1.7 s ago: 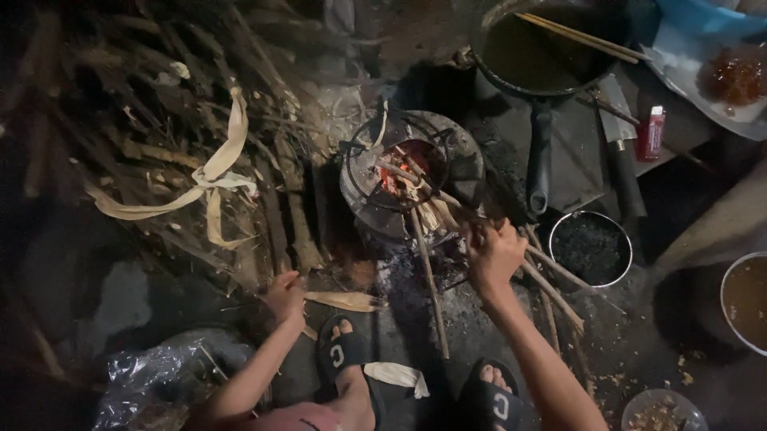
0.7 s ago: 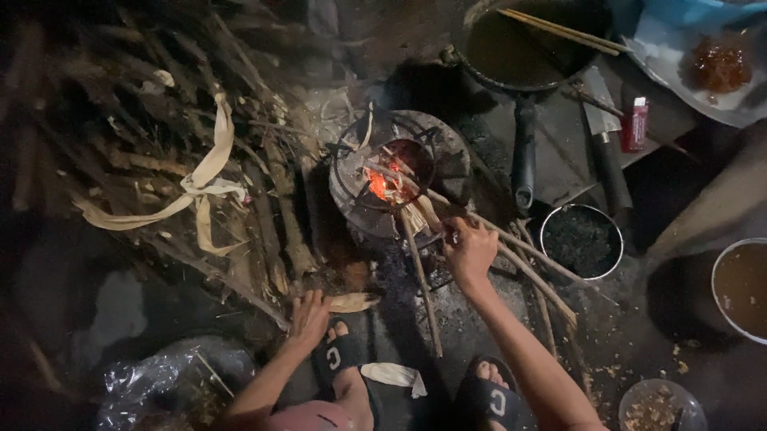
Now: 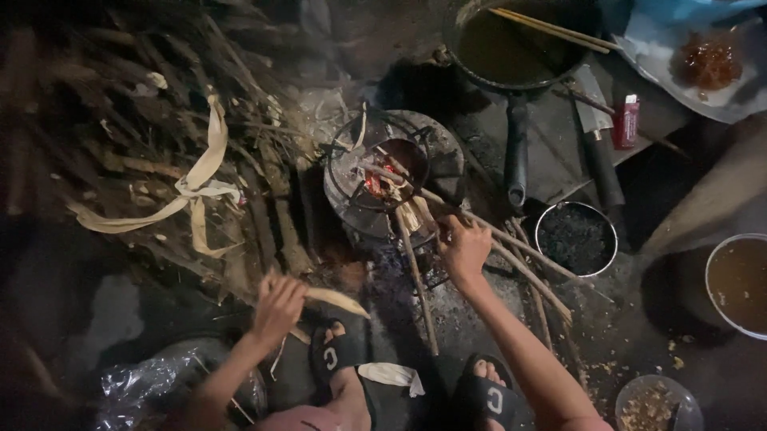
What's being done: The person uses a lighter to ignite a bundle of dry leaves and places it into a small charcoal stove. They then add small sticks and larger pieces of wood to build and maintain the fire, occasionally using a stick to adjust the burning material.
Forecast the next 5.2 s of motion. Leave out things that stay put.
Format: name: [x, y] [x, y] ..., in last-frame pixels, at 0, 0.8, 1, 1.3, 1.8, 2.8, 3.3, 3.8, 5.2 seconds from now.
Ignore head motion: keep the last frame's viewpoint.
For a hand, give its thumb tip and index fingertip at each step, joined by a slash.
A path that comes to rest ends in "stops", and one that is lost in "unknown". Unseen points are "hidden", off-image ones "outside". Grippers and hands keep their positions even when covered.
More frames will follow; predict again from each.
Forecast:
single dry corn husk: [332, 298] [391, 253] [396, 258] [397, 262] [398, 244] [380, 145] [381, 140] [383, 137] [405, 142]
left hand: [301, 295]/[304, 293] [362, 266]/[361, 263] [369, 270]/[366, 268] [368, 271]/[366, 273] [362, 251]/[363, 247] [331, 181]/[328, 157] [382, 251]/[401, 252] [398, 284]/[398, 290] [413, 272]/[415, 274]
right hand: [441, 231]/[445, 225] [420, 234]/[430, 230] [416, 228]/[427, 227] [431, 227]/[442, 221] [421, 263]/[423, 239] [418, 115]/[416, 115] [406, 123]/[394, 119] [405, 117]/[391, 114] [432, 114]/[419, 116]

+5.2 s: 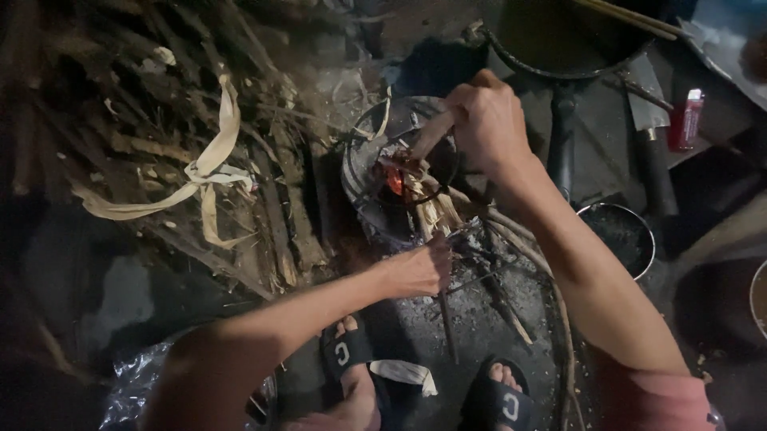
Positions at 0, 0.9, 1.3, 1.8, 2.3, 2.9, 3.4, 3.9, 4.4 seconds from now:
single dry corn husk: [431, 135] [448, 162] [477, 177] [512, 203] [518, 244] [484, 253] [465, 232] [487, 263] [476, 245]
left hand: [431, 272]/[432, 274] [453, 292]/[438, 284] [451, 286]/[436, 283] [431, 278]/[429, 283] [431, 276]/[433, 280] [427, 272]/[435, 278] [440, 278]/[435, 276] [431, 277]/[433, 281] [432, 273]/[434, 278]
right hand: [464, 104]/[449, 106] [480, 162]/[480, 158] [529, 199]/[519, 183] [581, 224]/[609, 234] [556, 278]/[563, 284] [520, 294]/[524, 304] [483, 271]/[491, 279] [541, 300]/[545, 312] [516, 284]/[520, 293]

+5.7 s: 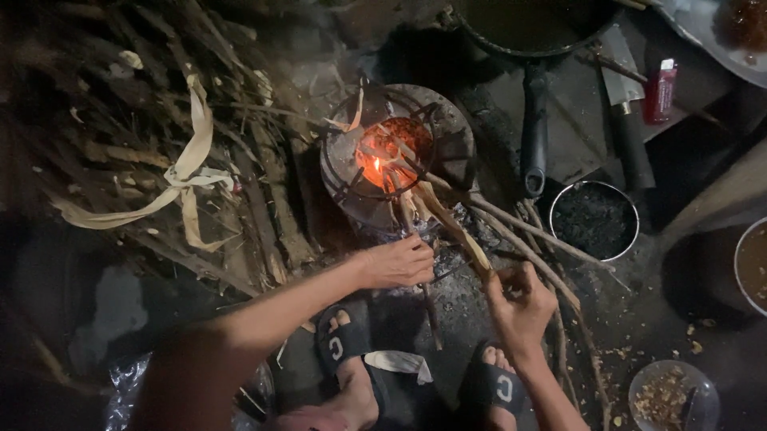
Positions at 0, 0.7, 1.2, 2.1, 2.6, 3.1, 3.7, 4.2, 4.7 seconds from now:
single dry corn husk: [459, 233] [445, 216] [446, 221] [446, 231] [451, 235] [458, 235] [442, 219] [413, 197] [414, 194]
left hand: [426, 269]/[422, 266] [422, 268]/[417, 270] [426, 266]/[417, 268] [428, 267]/[424, 264] [423, 264]/[424, 266] [419, 263]/[427, 262] [418, 277]/[417, 276] [423, 279]/[408, 288] [414, 274]/[403, 285]
right hand: [494, 269]/[500, 281] [462, 241]/[468, 252] [464, 256]/[466, 267] [473, 270]/[479, 277] [485, 279]/[492, 287] [494, 273]/[503, 269] [488, 250]/[499, 258] [439, 208]/[438, 220] [440, 206]/[442, 219]

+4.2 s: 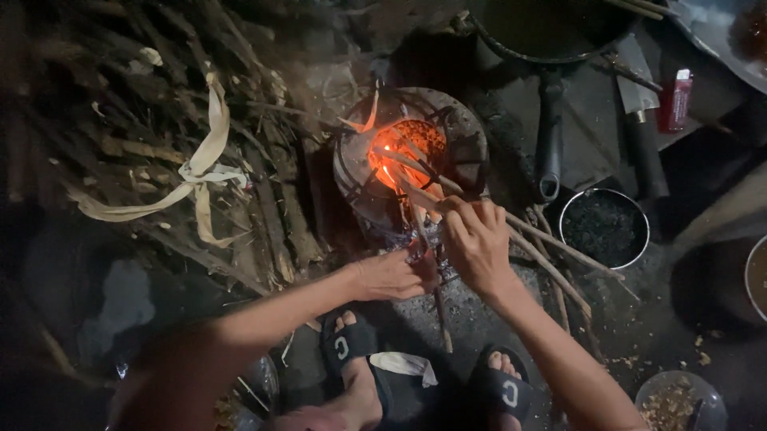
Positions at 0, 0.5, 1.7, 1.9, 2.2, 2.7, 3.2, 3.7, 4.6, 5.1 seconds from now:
single dry corn husk: [424, 199] [426, 196] [423, 193] [419, 187] [430, 194] [469, 236] [459, 224] [441, 205] [433, 213] [433, 213]
left hand: [430, 280]/[416, 289] [422, 275]/[410, 286] [419, 281]/[416, 285] [419, 280]/[413, 281] [416, 279]/[409, 280] [422, 272]/[424, 269] [429, 278]/[431, 269] [427, 280]/[428, 268] [218, 264]/[206, 260] [257, 263]/[258, 262]
right hand: [450, 210]/[448, 222] [450, 208]/[452, 221] [445, 205]/[448, 215] [449, 206]/[451, 210] [461, 216]/[464, 221] [514, 269]/[522, 284] [489, 245]/[491, 261] [461, 219]/[467, 231] [461, 252]/[464, 255] [396, 320]/[386, 314]

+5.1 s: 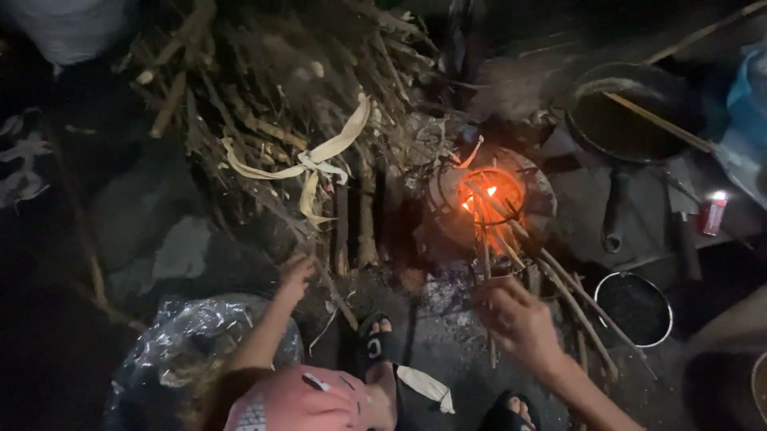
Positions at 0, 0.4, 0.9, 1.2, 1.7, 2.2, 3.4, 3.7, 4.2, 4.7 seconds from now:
splayed bunch of corn husks: [312, 164] [312, 164] [312, 164] [312, 164] [327, 121] [382, 195] [430, 224] stops
long forked branch: hidden hidden hidden [367, 134] [277, 57] [388, 185] [501, 197] [489, 178] [476, 234] [420, 148]
short thin twig: hidden hidden hidden hidden hidden hidden [664, 368] [701, 310] outside [623, 247]
left hand: [313, 255]/[310, 255] [303, 173]/[300, 169] [388, 167]/[398, 144] [381, 144]/[387, 139] [259, 64]/[267, 66] [489, 341]/[475, 334] [431, 148]/[434, 136] [455, 169]/[440, 163] [451, 242]/[434, 234] [407, 201]/[399, 198]
right hand: [478, 309]/[473, 300] [484, 319]/[477, 318] [503, 291]/[492, 300] [507, 294]/[494, 302] [486, 312]/[472, 317] [481, 272]/[437, 284] [644, 355]/[615, 348] [711, 348]/[720, 335] outside/[763, 277] [619, 257]/[610, 251]

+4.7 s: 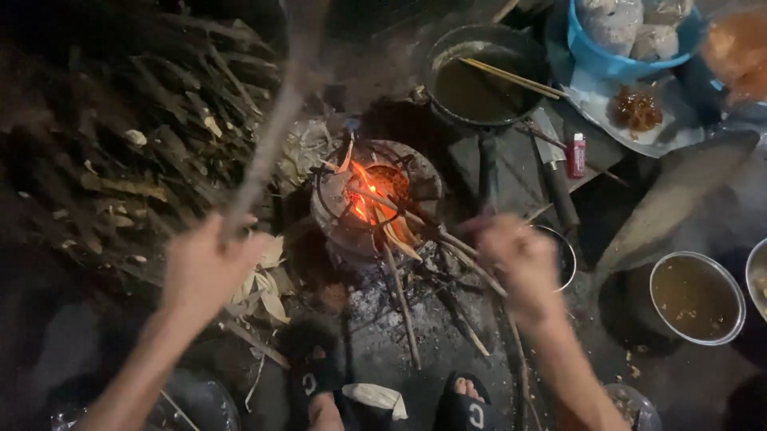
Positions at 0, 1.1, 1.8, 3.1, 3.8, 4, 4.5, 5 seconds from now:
long forked branch: [255, 180] [278, 235] [278, 257] [298, 263] [300, 267] [301, 266] [299, 264] [313, 277]
short thin twig: [477, 230] [477, 268] [429, 238] [418, 253] [423, 249] [421, 248] stops
left hand: [258, 242]/[250, 240] [243, 259]/[239, 246] [249, 283]/[246, 272] [273, 287]/[262, 302] [274, 292]/[270, 303] [276, 290]/[272, 305] [274, 292]/[271, 284] [285, 301]/[279, 315]
right hand: [475, 241]/[469, 236] [497, 295]/[478, 303] [448, 258]/[434, 267] [429, 272]/[421, 277] [433, 271]/[420, 272] [431, 269]/[422, 274] [420, 260]/[423, 266] [421, 266]/[424, 285]

